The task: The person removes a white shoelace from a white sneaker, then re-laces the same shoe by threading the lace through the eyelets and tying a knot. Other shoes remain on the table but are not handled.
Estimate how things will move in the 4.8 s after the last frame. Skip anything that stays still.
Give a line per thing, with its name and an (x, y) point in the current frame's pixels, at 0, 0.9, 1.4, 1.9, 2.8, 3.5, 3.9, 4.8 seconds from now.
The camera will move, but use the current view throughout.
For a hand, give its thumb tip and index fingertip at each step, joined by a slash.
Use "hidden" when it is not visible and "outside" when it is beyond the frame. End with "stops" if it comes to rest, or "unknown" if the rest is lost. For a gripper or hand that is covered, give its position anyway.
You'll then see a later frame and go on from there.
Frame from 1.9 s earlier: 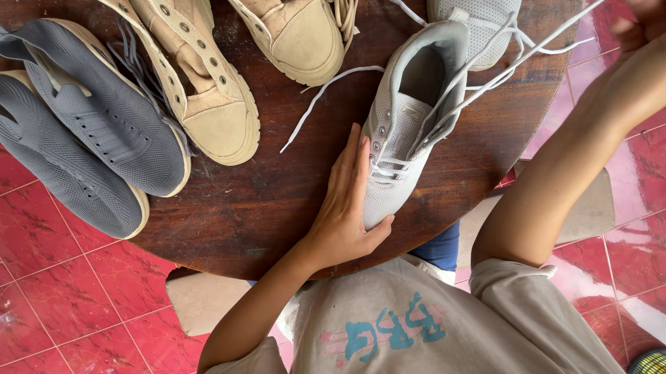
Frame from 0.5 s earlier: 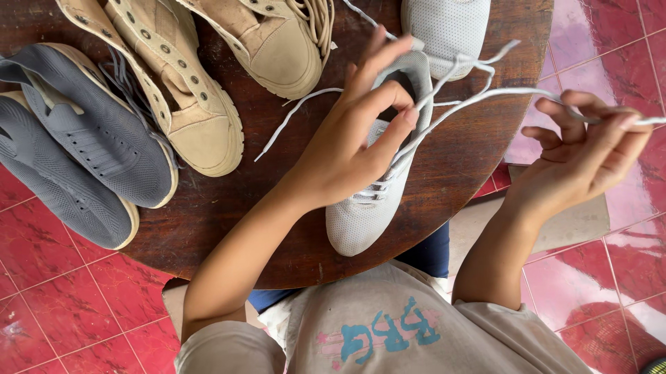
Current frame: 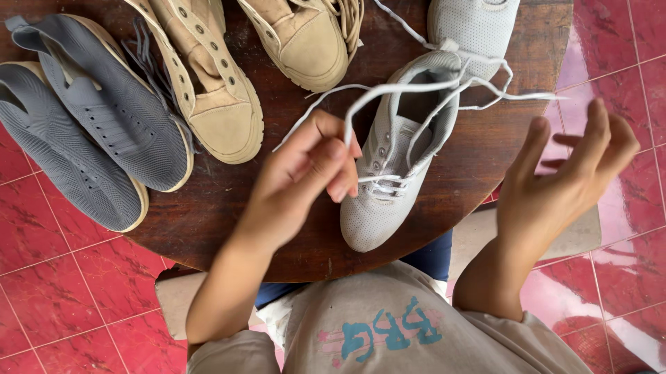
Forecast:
white shoelace: (385, 114) (387, 183) (391, 184) (384, 183) (383, 180) (385, 180) (382, 178) (417, 157)
left hand: (339, 149)/(353, 158) (360, 239)/(358, 238) (366, 217)/(370, 193) (418, 249)/(408, 212) (348, 190)/(358, 164) (351, 187)/(358, 166) (356, 182)/(365, 159) (394, 202)/(352, 164)
right hand: (548, 123)/(576, 113) (477, 167)/(476, 160) (419, 203)/(422, 190) (418, 242)/(413, 217) (423, 164)/(428, 153) (401, 172)/(398, 158) (393, 173)/(393, 165) (586, 58)/(597, 41)

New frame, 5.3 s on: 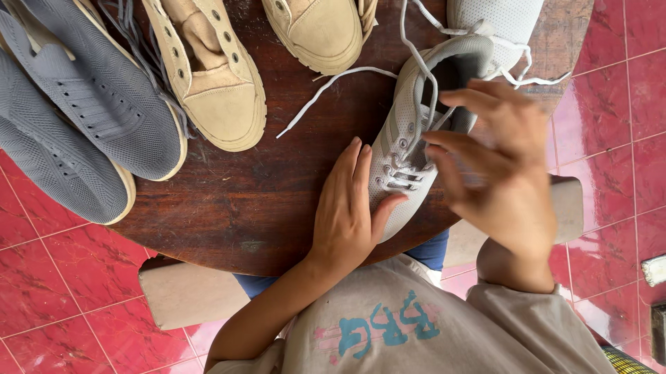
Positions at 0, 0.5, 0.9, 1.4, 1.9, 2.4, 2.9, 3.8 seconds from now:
white shoelace: (411, 154) (413, 154) (415, 153) (444, 132) (444, 137) (444, 141) (404, 161) (394, 160)
left hand: (403, 196)/(364, 146) (411, 211)/(369, 149) (410, 210)/(368, 147) (417, 152)/(430, 125) (417, 131)/(431, 119) (427, 165)/(436, 148) (372, 187)/(377, 188) (352, 167)/(356, 155)
right hand: (439, 150)/(443, 133) (434, 121)/(439, 118) (440, 110)/(448, 103) (466, 116)/(468, 104) (448, 117)/(459, 102) (444, 146)/(451, 131) (500, 81)/(512, 47) (387, 193)/(408, 187)

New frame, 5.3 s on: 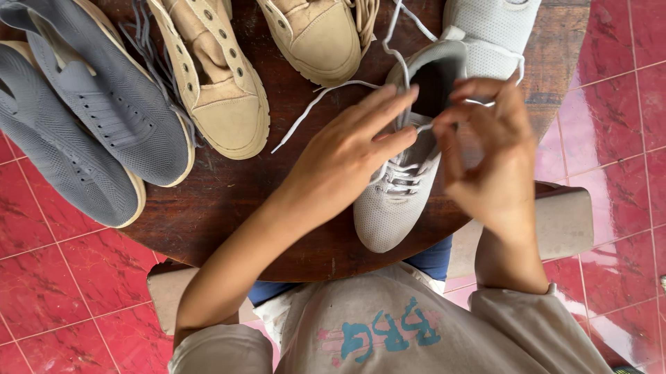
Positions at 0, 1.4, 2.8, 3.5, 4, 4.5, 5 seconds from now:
white sneaker: (406, 149) (406, 145) (409, 146) (405, 144) (391, 155) stops
white shoelace: (402, 166) (402, 161) (428, 100) (413, 127) (410, 166) (403, 176) (392, 179)
left hand: (379, 141)/(414, 125) (396, 163)/(408, 139) (402, 149)/(403, 130) (392, 144)/(381, 134) (377, 163)/(368, 157) (360, 186)/(373, 175) (369, 195)/(372, 177)
right hand: (448, 131)/(447, 126) (412, 163)/(417, 150) (426, 138)/(427, 118) (449, 127)/(468, 107) outside (481, 157)/(478, 151) (412, 185)/(411, 173)

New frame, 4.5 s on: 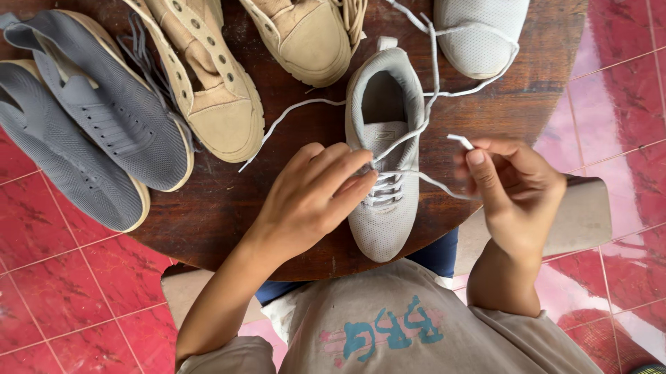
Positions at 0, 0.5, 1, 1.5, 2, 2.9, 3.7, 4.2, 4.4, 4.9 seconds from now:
white shoelace: (401, 171) (390, 175) (385, 174) (382, 173) (380, 173) (370, 175) (378, 175) (380, 174) (382, 173) (389, 173)
left hand: (357, 184)/(369, 172) (367, 192)/(369, 174) (376, 183)/(361, 181) (373, 183)/(363, 177) (365, 182)/(359, 176) (345, 186)/(354, 167) (356, 188)/(369, 174) (356, 186)/(365, 171) (358, 189)/(368, 173) (365, 184)/(368, 167)
right hand: (479, 149)/(475, 143) (409, 180)/(407, 168) (400, 146)/(379, 140) (378, 163)/(394, 157) (380, 166)/(381, 149) (373, 169)/(361, 157) (377, 171)/(368, 157) (376, 168)/(372, 154) (376, 166)/(368, 153) (380, 162)/(369, 153)

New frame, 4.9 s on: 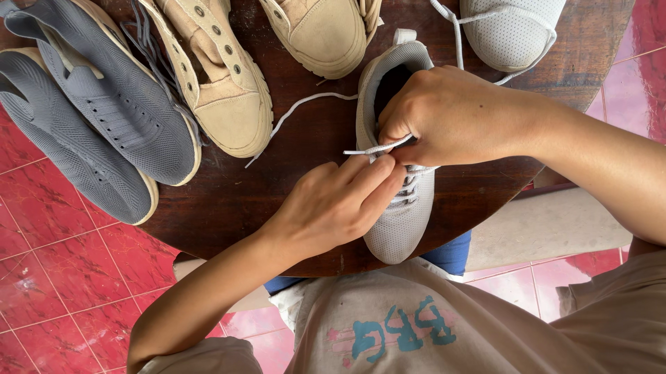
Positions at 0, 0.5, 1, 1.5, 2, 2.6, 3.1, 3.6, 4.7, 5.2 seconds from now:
white sneaker: (395, 154) (392, 156) (396, 152) (399, 155) (400, 158) (399, 167) (402, 161) (399, 154) (405, 157) (405, 159)
white shoelace: (408, 175) (402, 174) (406, 172) (428, 176) (429, 175) (429, 177) (434, 154) (430, 140) (430, 140) (431, 165)
left hand: (382, 185)/(386, 168) (373, 184)/(386, 164) (378, 193)/(392, 152) (397, 170)/(399, 166) (400, 172)/(397, 168) (410, 156)/(420, 84) (390, 162)/(398, 132) (407, 190)/(416, 177) (403, 181)/(402, 171) (404, 152)/(403, 162)
right hand: (399, 162)/(387, 151) (395, 153)/(384, 140) (439, 133)/(440, 114) (448, 175)/(450, 168) (428, 174)/(440, 152) (429, 155)/(434, 148) outside/(644, 32) (456, 157)/(453, 154) (445, 157)/(456, 147) (440, 166)/(427, 179)

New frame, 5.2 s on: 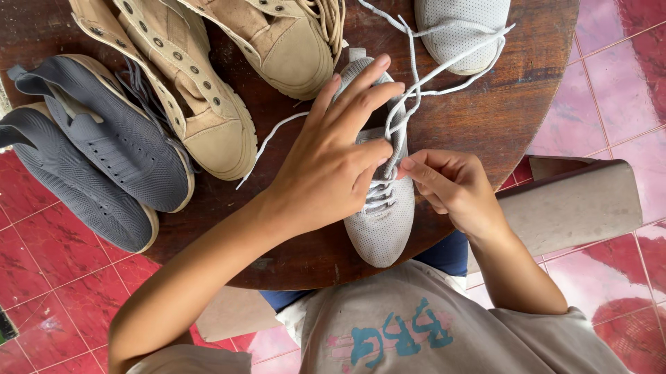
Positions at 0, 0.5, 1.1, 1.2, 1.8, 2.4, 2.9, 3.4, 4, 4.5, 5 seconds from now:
white shoelace: (393, 164) (394, 165) (390, 165) (391, 165) (384, 177) (391, 149) (371, 141) (369, 149) (404, 147) (397, 153) (398, 190)
left hand: (369, 155)/(370, 165) (371, 156)/(360, 167) (368, 159)/(367, 167) (369, 160)/(367, 165) (379, 164)/(369, 172) (376, 155)/(376, 148) (386, 157)/(375, 126) (366, 179)/(360, 107) (391, 134)/(378, 69) (386, 165)/(385, 160) (377, 219)/(374, 218)
right hand: (413, 164)/(403, 178) (403, 171)/(404, 175) (409, 167)/(405, 172) (405, 169)/(404, 174) (405, 178)/(412, 170) (410, 166)/(408, 153) (380, 166)/(385, 141) (407, 48)/(388, 11) (416, 143)/(423, 135) (445, 106)/(455, 94) (468, 97)/(468, 87)

